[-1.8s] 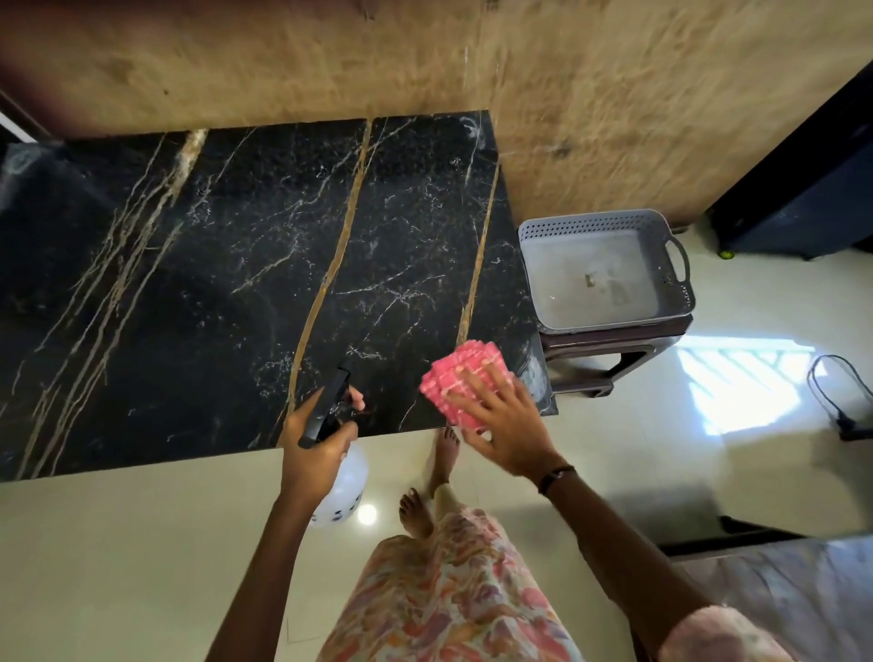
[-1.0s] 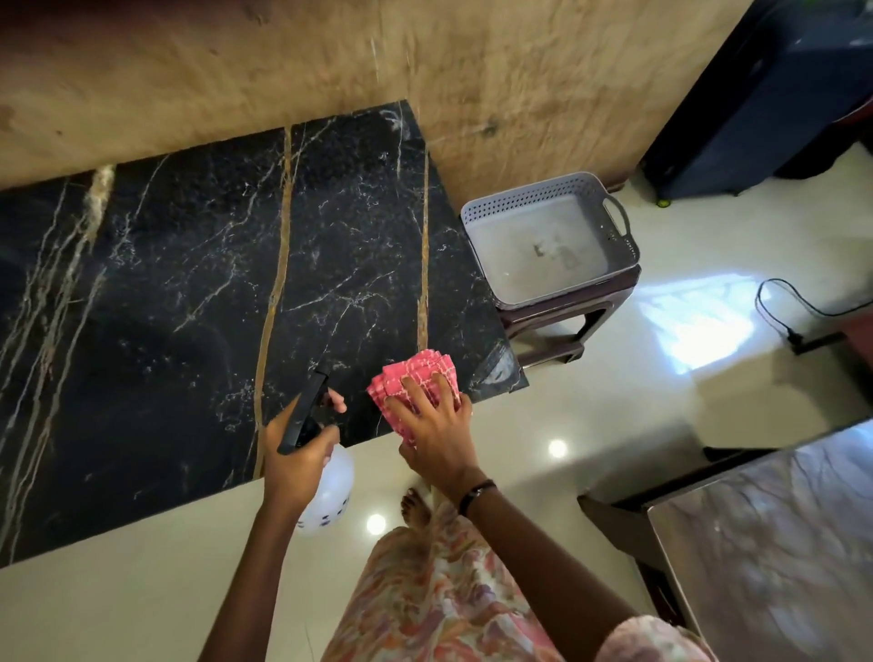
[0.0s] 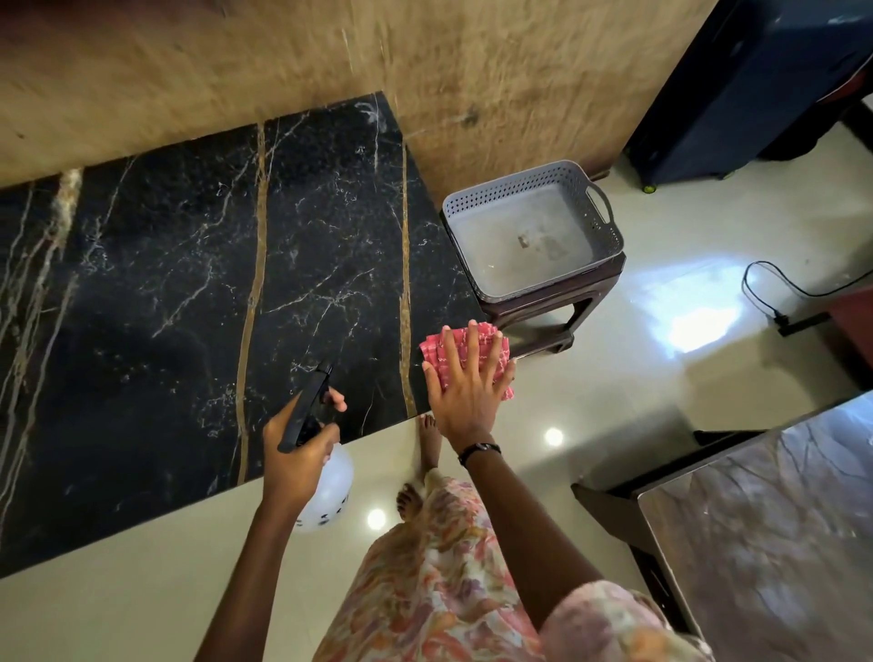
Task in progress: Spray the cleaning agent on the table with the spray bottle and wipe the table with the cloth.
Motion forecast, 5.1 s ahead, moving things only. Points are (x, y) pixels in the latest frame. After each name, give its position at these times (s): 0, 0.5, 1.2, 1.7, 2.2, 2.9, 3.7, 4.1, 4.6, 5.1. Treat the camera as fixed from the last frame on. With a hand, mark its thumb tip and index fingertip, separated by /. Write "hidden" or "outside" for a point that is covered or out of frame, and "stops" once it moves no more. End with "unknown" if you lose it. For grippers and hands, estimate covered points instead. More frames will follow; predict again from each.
white spray bottle with black trigger: (319, 461) (311, 448) (316, 444) (309, 447) (318, 377) (312, 189) (300, 183) (297, 185) (282, 188) (103, 240)
pink checkered cloth: (465, 360) (489, 314) (498, 337) (456, 339) (465, 325) (381, 137) (359, 119) (348, 103) (351, 116) (223, 140)
left hand: (331, 427)/(345, 405) (322, 414)/(335, 390) (328, 411)/(339, 388) (322, 417)/(334, 392) (329, 347)/(338, 327) (318, 170)/(324, 150) (305, 171)/(306, 153) (298, 168)/(300, 155) (282, 169)/(283, 156) (105, 224)/(98, 200)
right hand: (430, 365)/(453, 330) (481, 309)/(504, 319) (486, 337)/(515, 327) (426, 352)/(439, 318) (449, 339)/(463, 309) (371, 147)/(382, 120) (340, 139)/(333, 117) (329, 111)/(335, 95) (327, 131)/(329, 106) (194, 152)/(199, 130)

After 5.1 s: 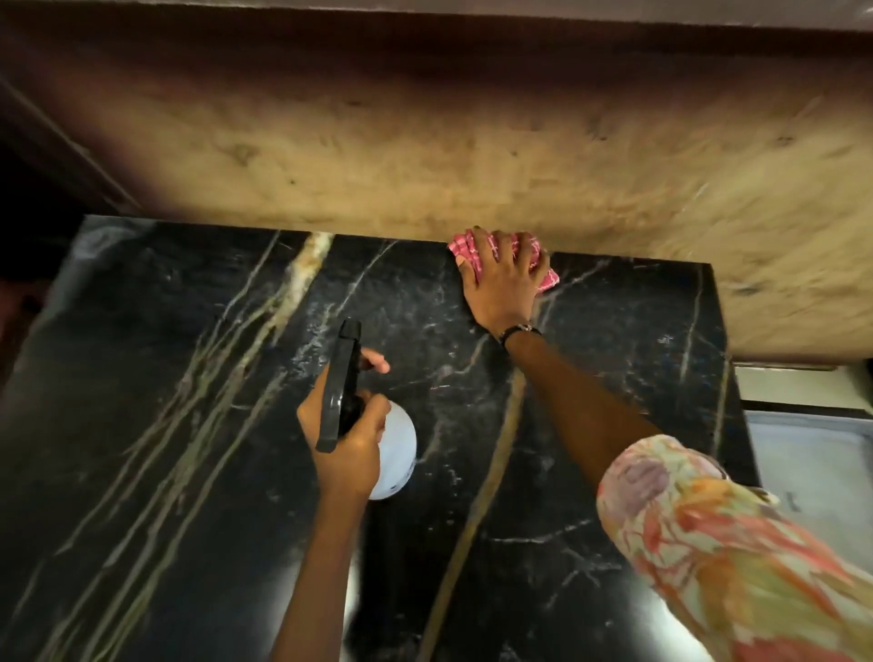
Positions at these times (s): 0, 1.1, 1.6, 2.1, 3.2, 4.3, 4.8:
white spray bottle with black trigger: (371, 427) outside outside outside outside outside outside
pink checkered cloth: (502, 259) (86, 273) (101, 222) (100, 224) outside outside outside
left hand: (379, 398)/(387, 367) outside outside outside outside outside outside
right hand: (465, 264)/(478, 235) (58, 307)/(49, 271) (59, 240)/(74, 214) (61, 241)/(78, 221) outside outside outside

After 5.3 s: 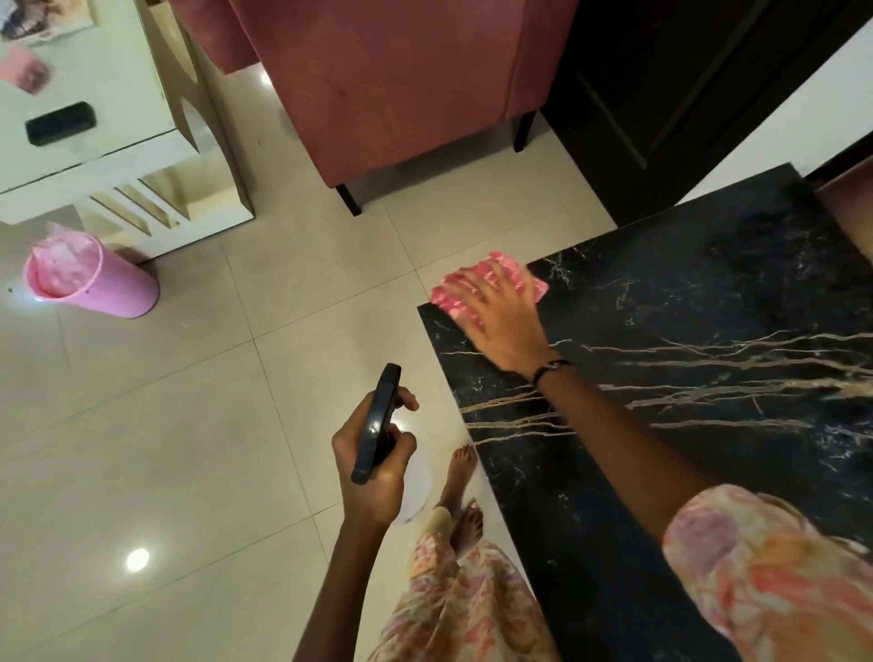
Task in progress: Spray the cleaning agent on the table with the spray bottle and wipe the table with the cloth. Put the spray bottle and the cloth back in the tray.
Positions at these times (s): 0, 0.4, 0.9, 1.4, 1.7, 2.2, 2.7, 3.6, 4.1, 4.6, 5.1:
white spray bottle with black trigger: (391, 457) (392, 502) (396, 598) outside outside outside outside (552, 455) (536, 436) (516, 417) (638, 549)
pink checkered cloth: (488, 288) (480, 388) (509, 444) outside (589, 642) outside outside (583, 513) (585, 534) stops
left hand: (407, 439)/(419, 406) (408, 481)/(421, 454) (422, 588)/(442, 567) outside outside outside outside (608, 450)/(609, 409) (581, 455)/(569, 375) (505, 406)/(504, 390) (615, 532)/(606, 499)
right hand: (456, 312)/(452, 285) (456, 441)/(442, 410) (481, 492)/(466, 451) outside outside/(545, 637) outside outside (547, 540)/(555, 493) (546, 508)/(572, 464) (514, 429)/(550, 400) (638, 580)/(675, 546)

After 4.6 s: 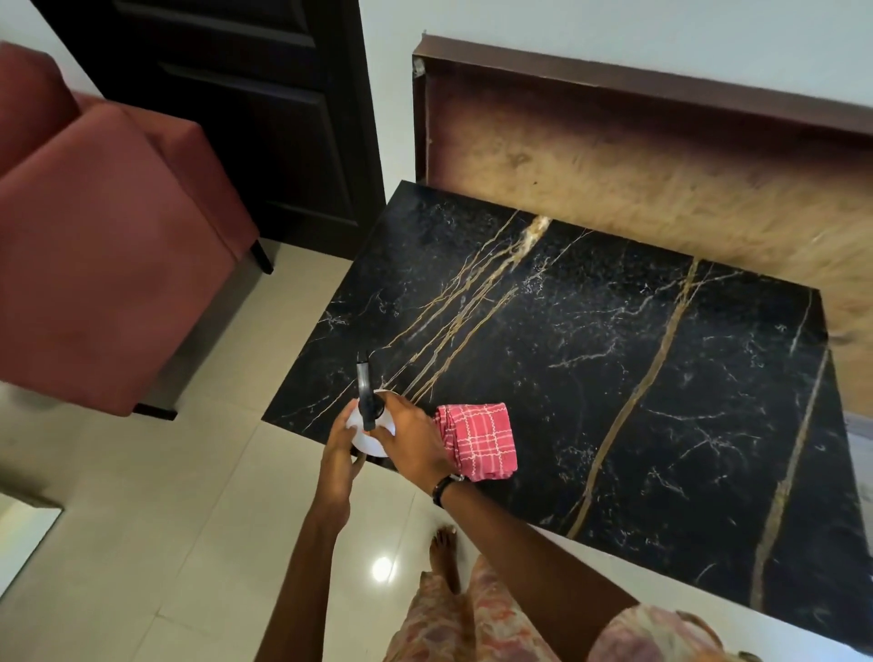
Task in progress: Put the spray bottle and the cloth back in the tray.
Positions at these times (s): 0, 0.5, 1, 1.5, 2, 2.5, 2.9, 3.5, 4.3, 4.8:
white spray bottle with black trigger: (370, 418) (465, 411) (742, 498) outside outside outside (867, 469) stops
left hand: (355, 417)/(353, 411) (446, 415)/(442, 407) (719, 492)/(710, 496) outside outside outside outside/(869, 467) outside (531, 450)/(527, 444) (482, 452)/(434, 437)
right hand: (369, 422)/(376, 390) (464, 422)/(468, 391) (771, 520)/(776, 478) outside outside outside outside outside (587, 455)/(575, 447) (503, 436)/(507, 426)

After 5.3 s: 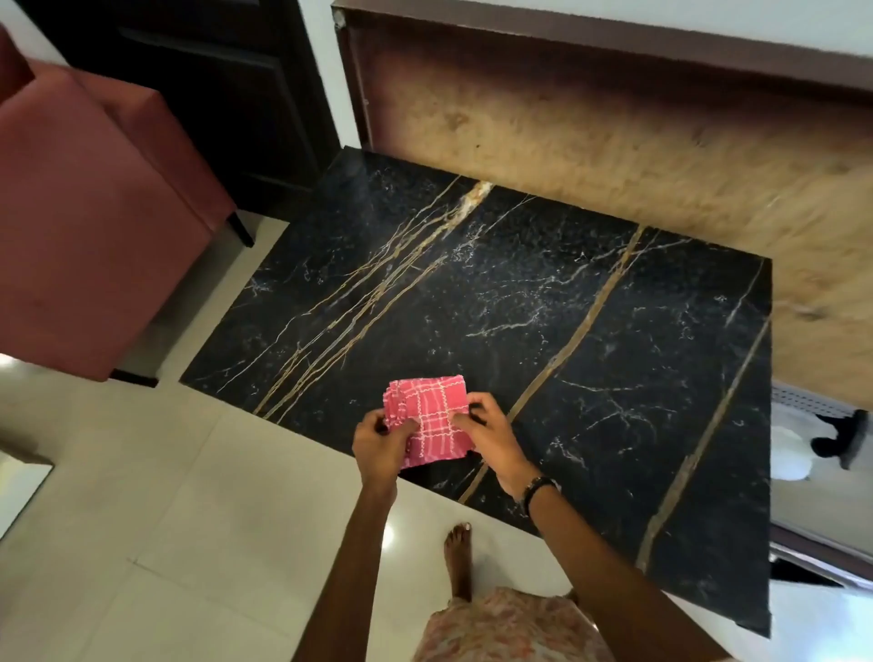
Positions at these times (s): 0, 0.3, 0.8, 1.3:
pink checkered cloth: (428, 419) (600, 426) outside outside
left hand: (416, 420)/(396, 410) (587, 421)/(573, 408) outside outside
right hand: (451, 413)/(456, 402) (624, 431)/(634, 407) outside outside

